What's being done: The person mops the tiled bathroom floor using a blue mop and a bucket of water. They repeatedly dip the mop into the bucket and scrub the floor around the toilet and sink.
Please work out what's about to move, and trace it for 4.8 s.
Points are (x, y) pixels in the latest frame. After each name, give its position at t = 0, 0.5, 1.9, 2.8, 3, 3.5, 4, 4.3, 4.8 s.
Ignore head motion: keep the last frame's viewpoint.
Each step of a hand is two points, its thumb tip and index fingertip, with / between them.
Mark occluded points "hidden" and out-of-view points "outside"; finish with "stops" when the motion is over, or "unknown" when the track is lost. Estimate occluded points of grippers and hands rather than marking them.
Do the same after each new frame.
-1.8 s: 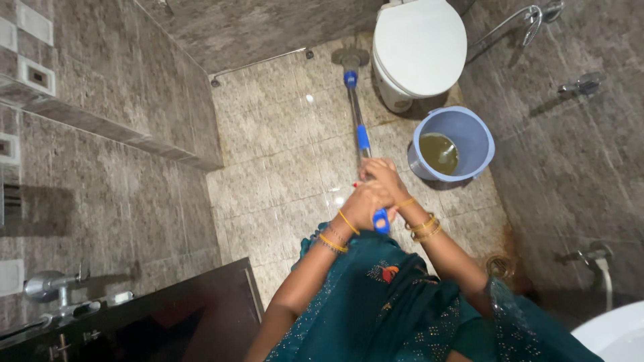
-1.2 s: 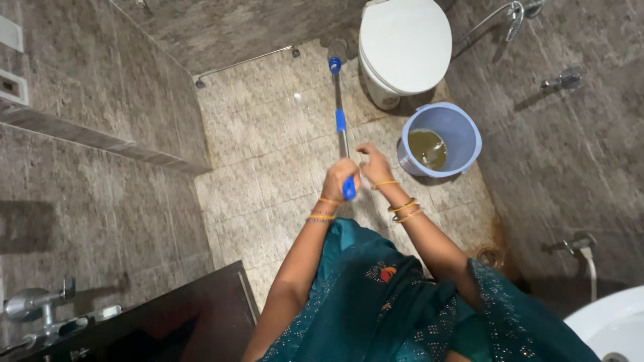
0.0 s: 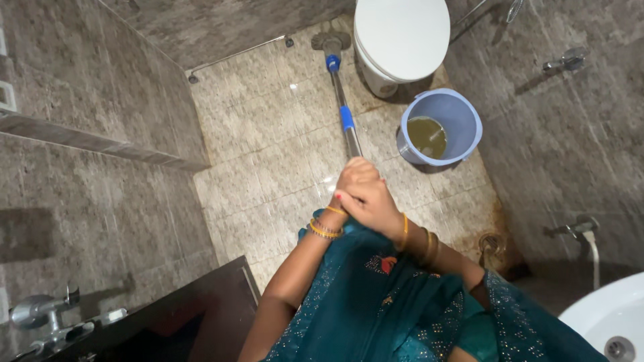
blue and steel mop: (346, 118) (341, 105) (348, 136) (352, 134) (351, 139) (347, 122) (343, 143) (344, 120) (350, 151)
left hand: (382, 187)/(371, 186) (369, 171)/(360, 168) (381, 209)/(370, 202) (379, 204)/(373, 202) (374, 209)/(368, 207) (363, 175)/(361, 172) (368, 210)/(356, 211) (371, 189)/(363, 165) (364, 219)/(365, 221)
right hand: (340, 194)/(350, 199) (337, 175)/(346, 179) (331, 220)/(347, 222) (340, 221)/(350, 221) (332, 229)/(340, 227) (373, 151)/(367, 145) (331, 188)/(343, 186) (331, 157)/(343, 157) (331, 191)/(341, 193)

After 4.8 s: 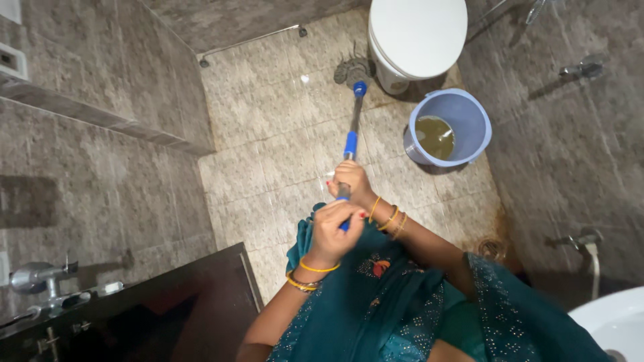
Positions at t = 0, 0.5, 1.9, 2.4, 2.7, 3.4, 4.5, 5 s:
blue and steel mop: (351, 143) (350, 133) (347, 143) (343, 143) (342, 152) (343, 141) (355, 152) (355, 126)
left hand: (360, 211)/(360, 213) (358, 197)/(359, 200) (362, 204)/(354, 216) (358, 210)/(346, 223) (356, 219)/(346, 233) (362, 208)/(355, 218) (387, 225)/(377, 229) (371, 190)/(362, 201)
right hand: (329, 183)/(340, 185) (331, 168)/(340, 171) (327, 174)/(339, 180) (321, 178)/(333, 183) (319, 185)/(331, 192) (318, 179)/(330, 182) (333, 184)/(344, 190) (336, 165)/(344, 166)

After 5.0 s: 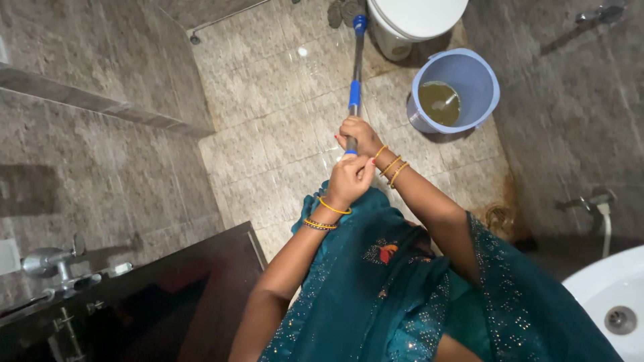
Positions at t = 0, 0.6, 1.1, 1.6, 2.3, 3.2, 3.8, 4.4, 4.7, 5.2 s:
blue and steel mop: (354, 94) (343, 118) (348, 95) (344, 106) (322, 127) (309, 134) (312, 109) (319, 103) (314, 114) (323, 109)
left hand: (373, 160)/(365, 172) (373, 193)/(360, 207) (396, 159)/(384, 168) (410, 188)/(395, 193) (375, 212)/(361, 213) (316, 227)/(311, 224) (312, 177)/(308, 183) (321, 173)/(318, 176) (321, 188)/(317, 192) (332, 184)/(326, 185)
right hand: (337, 137)/(345, 137) (327, 156)/(339, 161) (340, 128)/(348, 134) (345, 136)/(352, 145) (319, 156)/(327, 164) (303, 165)/(313, 171) (301, 139)/(311, 145) (309, 134)/(316, 138) (303, 146)/(314, 151) (312, 139)/(323, 145)

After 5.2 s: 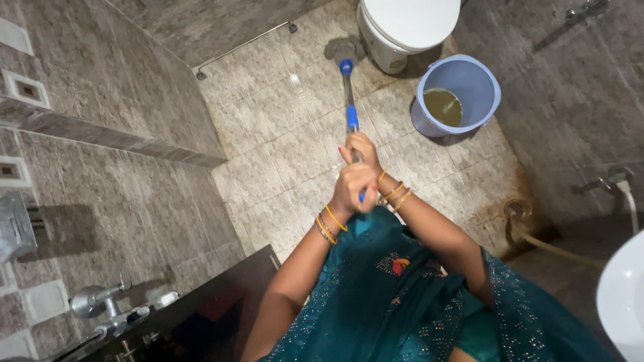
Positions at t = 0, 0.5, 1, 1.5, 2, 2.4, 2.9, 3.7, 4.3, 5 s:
blue and steel mop: (352, 117) (351, 133) (352, 111) (351, 139) (338, 116) (327, 146) (333, 116) (327, 112) (319, 144) (301, 155)
left hand: (374, 185)/(367, 187) (380, 206)/(378, 209) (389, 177)/(388, 175) (385, 221)/(374, 219) (361, 183)/(358, 190) (364, 233)/(356, 229) (376, 184)/(377, 174) (364, 172)/(363, 171) (367, 220)/(360, 216) (349, 224)/(344, 224)
right hand: (339, 149)/(351, 152) (340, 164)/(350, 169) (346, 140)/(354, 144) (340, 172)/(353, 179) (330, 150)/(338, 149) (320, 183)/(333, 189) (336, 150)/(343, 147) (335, 142)/(336, 132) (326, 170)/(331, 172) (315, 195)/(312, 179)

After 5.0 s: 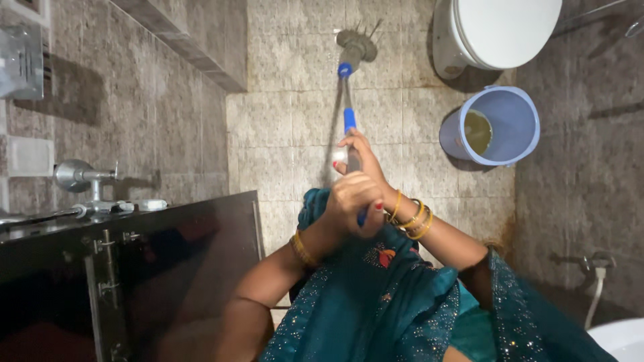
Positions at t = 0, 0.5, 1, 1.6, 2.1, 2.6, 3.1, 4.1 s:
blue and steel mop: (349, 121) (337, 81) (344, 117) (343, 102) (339, 91) (352, 120) (353, 90) (352, 96)
left hand: (378, 209)/(371, 207) (359, 154)/(357, 154) (366, 197)/(353, 201) (374, 192)/(366, 183) (375, 166)/(371, 155) (376, 207)/(376, 192) (366, 158)/(366, 148) (382, 171)/(384, 160)
right hand: (337, 164)/(341, 147) (334, 127)/(332, 111) (328, 181)/(338, 177) (336, 160)/(343, 159) (346, 144)/(336, 139) (352, 179)/(343, 173) (348, 133)/(342, 125) (355, 154)/(350, 143)

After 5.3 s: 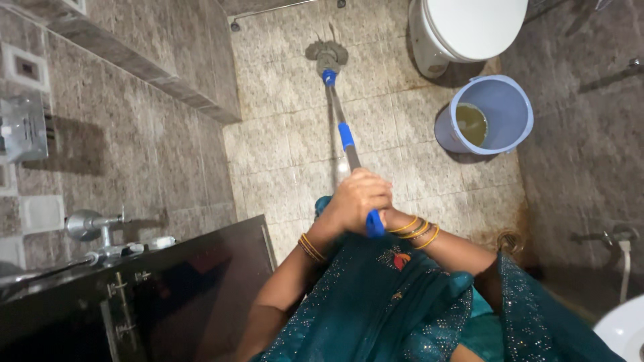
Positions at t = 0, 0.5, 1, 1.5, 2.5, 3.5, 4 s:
blue and steel mop: (345, 136) (342, 102) (356, 134) (346, 107) (356, 116) (355, 125) (351, 109)
left hand: (383, 214)/(386, 205) (375, 168)/(375, 160) (392, 213)/(395, 203) (371, 175)/(371, 168) (396, 193)/(390, 187) (398, 204)/(390, 198) (389, 170)/(390, 161)
right hand: (357, 192)/(353, 194) (350, 154)/(348, 149) (359, 193)/(356, 182) (347, 157)/(348, 156) (360, 176)/(354, 174) (361, 195)/(353, 185) (358, 171)/(351, 167)

